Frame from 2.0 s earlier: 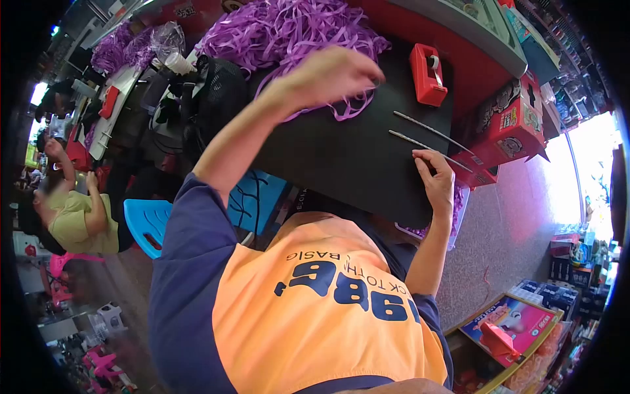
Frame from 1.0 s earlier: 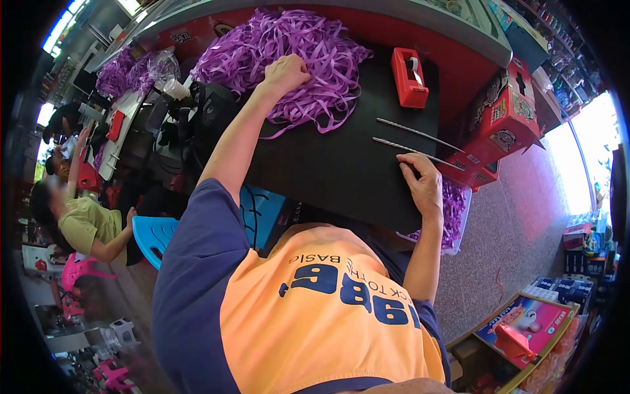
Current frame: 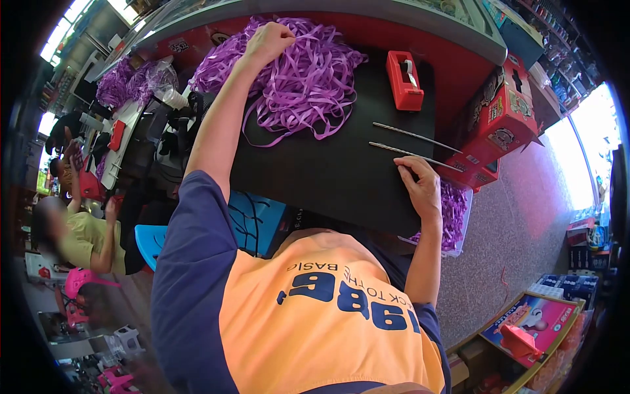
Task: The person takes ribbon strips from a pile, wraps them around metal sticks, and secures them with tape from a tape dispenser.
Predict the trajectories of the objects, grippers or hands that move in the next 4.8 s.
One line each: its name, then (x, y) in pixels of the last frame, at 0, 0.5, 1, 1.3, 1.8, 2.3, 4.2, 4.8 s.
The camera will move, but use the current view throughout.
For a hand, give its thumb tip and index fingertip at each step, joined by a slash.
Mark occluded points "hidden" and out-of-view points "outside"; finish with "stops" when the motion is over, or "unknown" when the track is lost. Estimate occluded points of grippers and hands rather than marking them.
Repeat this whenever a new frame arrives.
purple ribbon strip: hidden hidden hidden (310, 23) (308, 149) (354, 185) (254, 19) (228, 28)
left hand: (292, 42)/(291, 36) (294, 33)/(293, 29) outside (289, 8)/(290, 7) (341, 208)/(343, 205) (313, 125)/(327, 101) (251, 4)/(246, 15) outside

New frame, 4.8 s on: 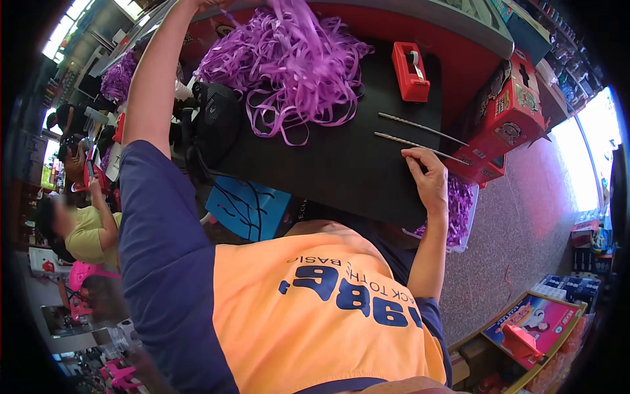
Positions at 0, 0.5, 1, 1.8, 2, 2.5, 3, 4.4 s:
purple ribbon strip: (231, 17) (279, 23) (350, 43) (361, 161) (373, 144) (419, 130) (417, 147) (363, 216)
tangled pile of purple ribbons: (287, 64) (287, 67) (285, 74) (287, 77) (291, 81) (291, 74) (297, 75) (291, 85)

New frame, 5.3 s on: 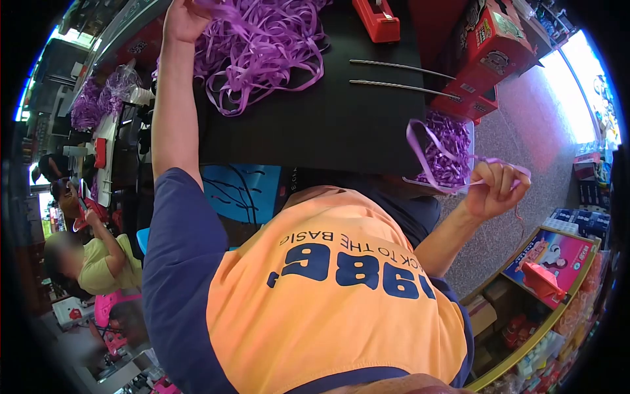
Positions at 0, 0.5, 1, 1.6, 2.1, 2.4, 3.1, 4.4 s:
purple ribbon strip: (433, 172) (473, 112) (486, 142) (483, 135) (461, 105) (444, 88) (437, 95) (428, 109)
left hand: outside (414, 52)/(424, 35) (473, 132)/(487, 120) (485, 124)/(484, 125) (466, 80)/(473, 81) (439, 53)/(450, 52) (440, 73)/(439, 69) (438, 74)/(433, 69)
right hand: (529, 182)/(523, 192) (496, 112)/(485, 108) (522, 124)/(510, 116) (497, 143)/(494, 130) (472, 94)/(468, 93) (461, 87)/(453, 85) (445, 90)/(440, 87) (419, 140)/(419, 137)

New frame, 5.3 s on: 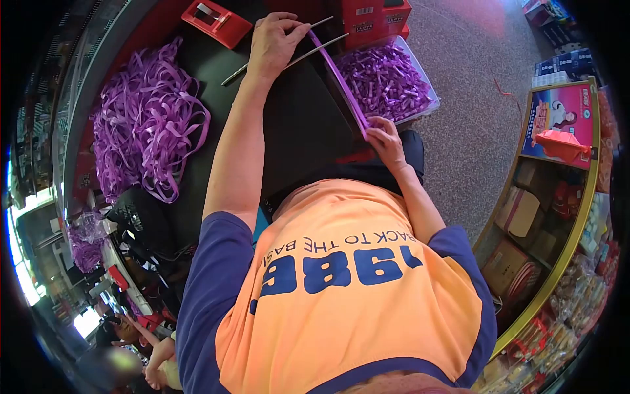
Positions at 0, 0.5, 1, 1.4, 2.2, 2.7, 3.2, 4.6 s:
purple ribbon strip: (342, 84) (352, 106) (350, 103) (357, 96) (295, 14) (327, 41) (331, 68) (318, 36)
left hand: (307, 28)/(303, 24) (304, 29)/(299, 25) (302, 28)/(298, 24) (304, 27)/(299, 26) (297, 37)/(298, 30) stops
right hand: (367, 137)/(368, 131) (386, 182)/(389, 175) (387, 181)/(392, 172) (396, 190)/(404, 175) outside (331, 52)/(321, 53) (395, 101)/(373, 91) outside

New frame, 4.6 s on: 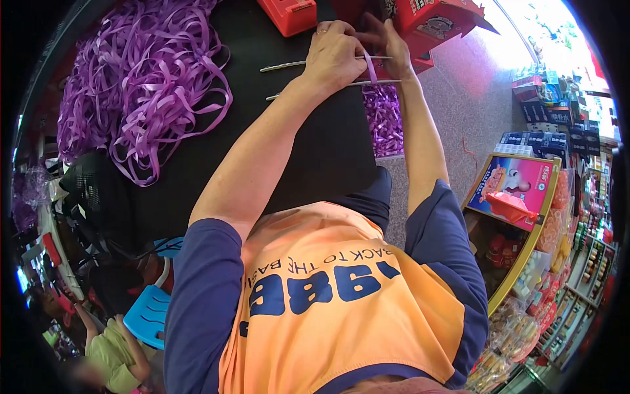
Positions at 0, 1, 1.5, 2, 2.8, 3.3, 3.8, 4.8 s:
purple ribbon strip: (370, 67) (372, 76) (372, 76) (369, 73) (368, 69) (367, 69) (364, 71) (374, 80)
small piece of clear tape: hidden hidden hidden hidden outside outside (305, 7) (394, 102)
left hand: (359, 61)/(358, 53) (365, 50)/(367, 35) (397, 93)/(408, 103) (370, 76)/(390, 78) (365, 77)/(385, 81) (366, 78)/(375, 85) (368, 77)/(390, 73) (402, 105)/(391, 86)
right hand: (390, 20)/(366, 16) (408, 81)/(390, 78) (404, 69)/(391, 69) (403, 71)/(393, 71) outside outside/(310, 5) (306, 12)/(316, 18) (403, 106)/(398, 99)

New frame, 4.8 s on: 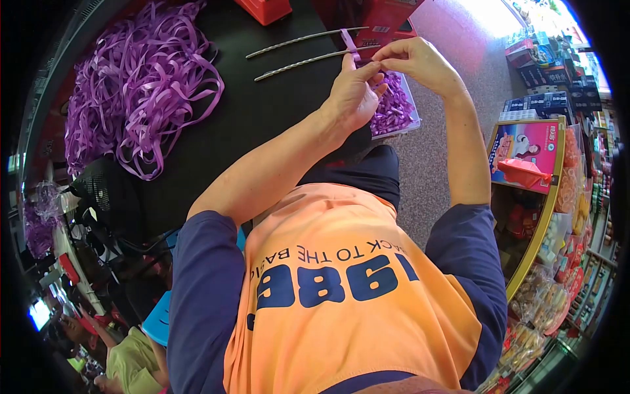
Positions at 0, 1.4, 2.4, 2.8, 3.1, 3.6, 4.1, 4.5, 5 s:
small piece of clear tape: (374, 62) (350, 38) stops
left hand: (380, 62)/(369, 48) (378, 61)/(365, 46) (378, 71)/(361, 47) stops
right hand: (383, 63)/(377, 59) (352, 39)/(353, 40) (362, 30)/(354, 36) (359, 40)/(334, 38) (346, 35)/(328, 38) (353, 41)/(346, 42) (356, 40)/(353, 44) (358, 35)/(355, 40) (368, 31)/(363, 39)

